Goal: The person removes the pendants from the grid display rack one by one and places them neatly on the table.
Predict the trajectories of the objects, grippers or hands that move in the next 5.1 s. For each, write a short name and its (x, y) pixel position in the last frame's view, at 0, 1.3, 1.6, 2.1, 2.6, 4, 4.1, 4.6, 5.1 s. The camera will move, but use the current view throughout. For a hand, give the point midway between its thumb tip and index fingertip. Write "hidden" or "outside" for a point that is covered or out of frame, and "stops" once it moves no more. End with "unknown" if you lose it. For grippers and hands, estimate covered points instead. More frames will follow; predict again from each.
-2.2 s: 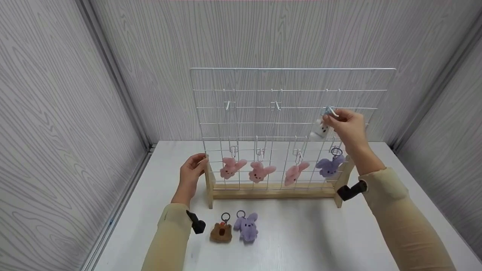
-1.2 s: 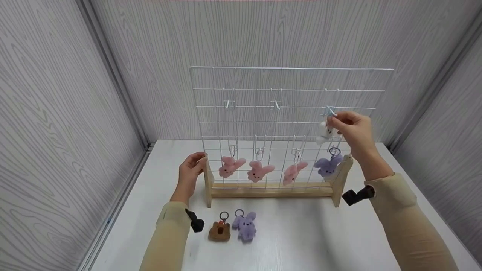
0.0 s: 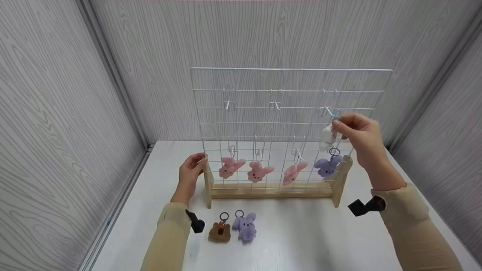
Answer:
white plush bear pendant: (328, 137) (300, 178) (294, 185) (289, 188) (282, 203) (269, 231) (268, 231) (266, 222) (265, 220)
right hand: (330, 121) (299, 163) (293, 169) (290, 175) (281, 191) (267, 215) (267, 215) (266, 207) (266, 205)

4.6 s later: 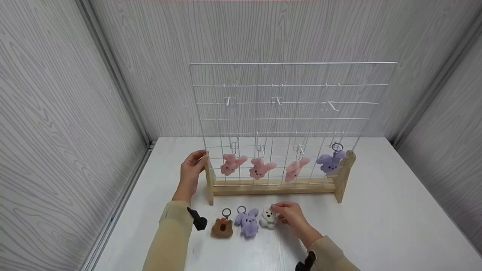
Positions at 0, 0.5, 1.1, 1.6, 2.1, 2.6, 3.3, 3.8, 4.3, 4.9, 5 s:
right hand: (268, 203) (268, 201) (270, 201) (270, 199) (269, 196) (264, 191) (243, 178) (234, 158) (232, 151) stops

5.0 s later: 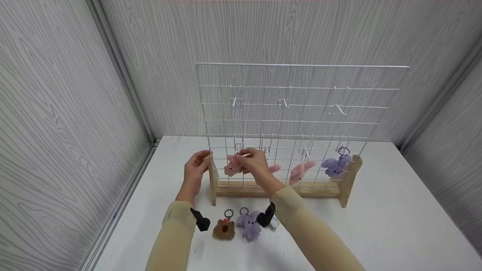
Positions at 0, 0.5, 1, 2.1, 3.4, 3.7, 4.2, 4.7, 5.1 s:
pink plush bunny pendant: (233, 166) (235, 172) (238, 174) (247, 202) (284, 219) (290, 222) (296, 227) (295, 230) (293, 226)
right hand: (232, 151) (229, 151) (231, 153) (242, 183) (282, 199) (288, 203) (294, 209) (293, 212) (289, 206)

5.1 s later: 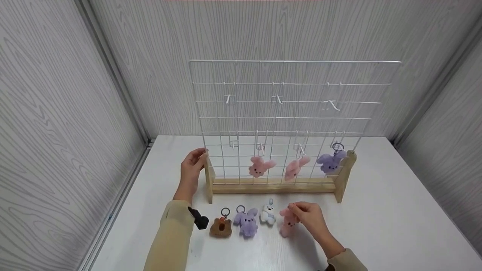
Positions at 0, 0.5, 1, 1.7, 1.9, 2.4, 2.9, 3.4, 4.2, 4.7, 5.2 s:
right hand: (285, 202) (281, 199) (277, 196) (271, 198) (272, 200) (274, 197) (278, 191) (280, 189) (275, 180) (271, 168) (265, 151)

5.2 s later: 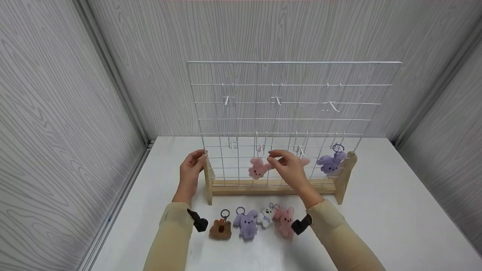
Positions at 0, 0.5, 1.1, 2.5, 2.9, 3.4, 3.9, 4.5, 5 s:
pink plush bunny pendant: (259, 169) (258, 168) (261, 171) (276, 194) (286, 208) (299, 220) (308, 229) (313, 235) (312, 229)
right hand: (265, 153) (260, 147) (260, 148) (274, 170) (284, 183) (296, 197) (307, 207) (312, 213) (311, 204)

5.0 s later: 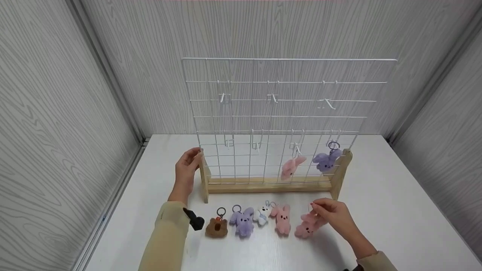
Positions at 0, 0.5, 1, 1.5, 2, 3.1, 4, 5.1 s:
pink plush bunny pendant: (308, 226) (304, 222) (301, 221) stops
right hand: (308, 202) (301, 195) (298, 192) (294, 189) (293, 190) (303, 183) (303, 165) (290, 149)

